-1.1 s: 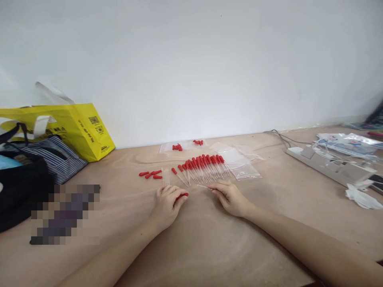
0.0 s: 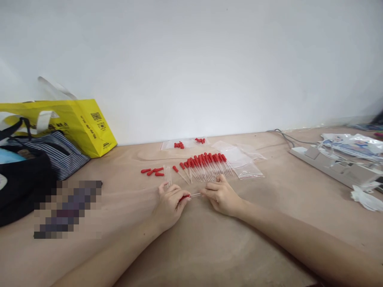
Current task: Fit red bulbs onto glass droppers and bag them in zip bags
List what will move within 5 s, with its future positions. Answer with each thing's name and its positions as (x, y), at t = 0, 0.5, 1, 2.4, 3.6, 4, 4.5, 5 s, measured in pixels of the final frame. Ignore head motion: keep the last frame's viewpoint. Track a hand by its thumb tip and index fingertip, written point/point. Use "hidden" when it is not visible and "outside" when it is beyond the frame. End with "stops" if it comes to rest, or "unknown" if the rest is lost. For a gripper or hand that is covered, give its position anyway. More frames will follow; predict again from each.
red rubber bulb: (187, 196) (188, 200) (184, 196) (184, 182) hidden hidden hidden hidden
red rubber bulb: (159, 175) (159, 175) (159, 175) (159, 175) (156, 173) (154, 172) (184, 190) (185, 190)
clear glass dropper tube: hidden hidden hidden hidden (169, 176) (166, 175) (201, 180) (196, 191)
left hand: (188, 196)/(190, 198) (189, 199)/(191, 203) (190, 198)/(191, 192) (176, 185)/(177, 179) (155, 175)/(156, 175) (153, 174)/(156, 172) (183, 191)/(187, 187) (185, 192)/(189, 192)
right hand: (208, 193)/(203, 198) (206, 196)/(202, 201) (202, 195)/(199, 197) (198, 191)/(197, 194) (168, 175)/(173, 175) (168, 173)/(173, 174) (210, 185)/(203, 184) (205, 195)/(196, 192)

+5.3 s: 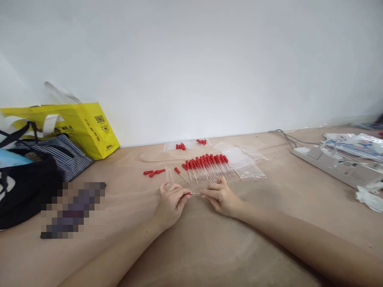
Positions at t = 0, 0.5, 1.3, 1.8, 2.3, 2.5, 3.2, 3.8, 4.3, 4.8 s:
red rubber bulb: (187, 195) (188, 199) (187, 197) (186, 197) (183, 189) (182, 166) hidden hidden hidden hidden
clear glass dropper tube: (196, 194) (197, 197) (197, 196) (197, 196) (193, 192) (190, 174) hidden hidden hidden hidden
red rubber bulb: (160, 171) (160, 171) (160, 171) (160, 171) (160, 171) (160, 171) (159, 170) (151, 168) (183, 195) (184, 194)
clear glass dropper tube: hidden hidden hidden hidden hidden (171, 178) (171, 178) (172, 168) (199, 188) (196, 192)
left hand: (188, 195)/(190, 196) (190, 198)/(192, 201) (190, 198)/(191, 199) (188, 198)/(189, 199) (182, 193)/(182, 183) (156, 175)/(156, 171) (159, 171)/(159, 171) (153, 170)/(154, 166) (184, 197)/(186, 196) (185, 195)/(187, 195)
right hand: (206, 196)/(199, 196) (204, 197)/(200, 199) (202, 195)/(200, 199) (201, 197)/(201, 199) (198, 194)/(197, 196) (189, 177)/(188, 178) (175, 174)/(178, 174) (177, 172)/(177, 172) (211, 191)/(202, 190) (207, 195)/(200, 195)

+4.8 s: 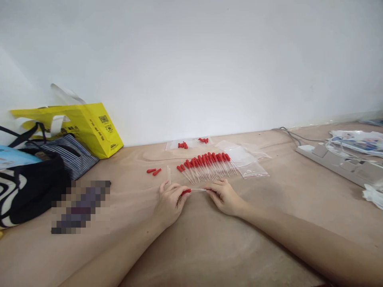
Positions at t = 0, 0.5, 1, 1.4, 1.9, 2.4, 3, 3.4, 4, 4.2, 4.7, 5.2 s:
red rubber bulb: (187, 191) (187, 195) (189, 199) (189, 194) (188, 194) (186, 192) (182, 166) hidden hidden hidden hidden hidden
red rubber bulb: (157, 171) (157, 171) (157, 171) (157, 171) (157, 171) (157, 171) (157, 171) (155, 172) (153, 170) (157, 171) (187, 188) (188, 190)
clear glass dropper tube: hidden hidden hidden hidden hidden hidden (169, 176) (170, 176) (170, 172) (185, 176) (201, 185) (198, 189)
left hand: (188, 193)/(190, 193) (190, 196)/(191, 198) (192, 197)/(193, 200) (192, 196)/(193, 194) (192, 195)/(192, 196) (184, 190)/(185, 186) (159, 173)/(158, 172) (157, 172)/(156, 173) (155, 171)/(155, 172) (159, 174)/(159, 172) (186, 191)/(190, 191) (189, 191)/(192, 192)
right hand: (209, 193)/(202, 193) (212, 192)/(204, 195) (206, 195)/(200, 199) (208, 192)/(204, 196) (205, 192)/(202, 198) (201, 193)/(201, 198) (186, 172)/(187, 172) (173, 174)/(176, 176) (170, 174)/(175, 176) (188, 179)/(189, 179) (211, 188)/(205, 187) (207, 193)/(203, 192)

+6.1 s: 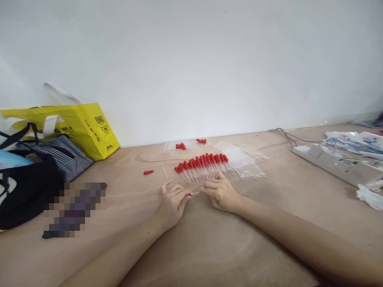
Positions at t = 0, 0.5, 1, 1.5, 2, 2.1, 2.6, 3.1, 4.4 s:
red rubber bulb: (188, 195) (191, 197) (185, 195) (184, 197) (184, 197) (183, 197) (177, 171) (173, 169) (161, 174)
clear glass dropper tube: (196, 193) (196, 195) (196, 193) (196, 195) (195, 195) (194, 195) (184, 180) hidden (168, 182)
clear glass dropper tube: (165, 174) (165, 174) (165, 174) (165, 174) (165, 174) (165, 174) (165, 174) (165, 174) (217, 178)
left hand: (189, 195)/(192, 198) (191, 196)/(194, 199) (191, 196)/(190, 196) (192, 196)/(191, 197) (192, 196)/(190, 196) (191, 197)/(189, 196) (155, 172)/(155, 168) (151, 172)/(151, 168) (154, 173)/(157, 172)
right hand: (208, 191)/(201, 194) (201, 195)/(198, 198) (203, 192)/(200, 196) (200, 194)/(197, 199) (199, 193)/(197, 199) (198, 195)/(196, 199) (184, 184)/(183, 180) (175, 176)/(177, 175) (219, 181)/(214, 178)

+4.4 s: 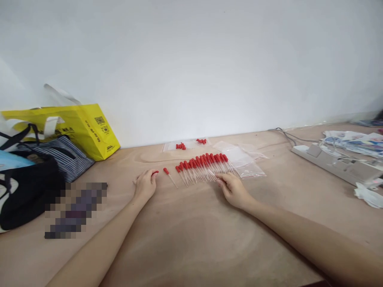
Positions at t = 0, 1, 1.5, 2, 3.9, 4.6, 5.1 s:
clear glass dropper tube: (172, 181) (172, 181) (172, 181) (172, 181) hidden (156, 204) (179, 178)
red rubber bulb: (155, 172) (188, 191) (189, 194) (188, 196) hidden hidden hidden
clear glass dropper tube: (218, 178) (197, 190) (197, 193) (196, 194) (209, 176) (193, 175) hidden
left hand: (155, 173)/(158, 172) (189, 191)/(192, 192) (191, 194)/(193, 197) (192, 195)/(192, 199) unknown
right hand: (219, 180)/(214, 178) (206, 193)/(200, 191) (207, 192)/(200, 194) (201, 193)/(198, 196) (211, 179)/(205, 179) (191, 177)/(190, 170) (186, 176)/(190, 170)

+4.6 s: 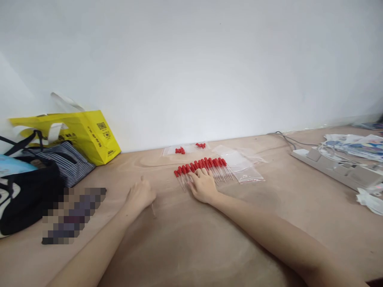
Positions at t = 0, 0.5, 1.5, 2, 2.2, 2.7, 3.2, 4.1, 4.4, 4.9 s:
clear glass dropper tube: (153, 210) (178, 183) stops
clear zip bag: (236, 160) (236, 160) (236, 160) (236, 160) (236, 160) (236, 160) (233, 157) (231, 147) (185, 183) (173, 207)
glass dropper with red bulb: hidden hidden hidden hidden hidden (227, 169) (227, 169) (227, 169) (227, 169) (213, 167)
left hand: (151, 190)/(150, 185) (172, 174)/(172, 172) (171, 220)/(181, 205) (111, 213)/(109, 207) unknown
right hand: (189, 181)/(189, 175) (184, 181)/(188, 175) (219, 220)/(206, 201) (219, 222)/(208, 201) (219, 222)/(208, 201) (202, 195)/(200, 194) (227, 164)/(228, 162) (234, 142)/(232, 139) (196, 177)/(198, 172) (209, 165)/(211, 166)

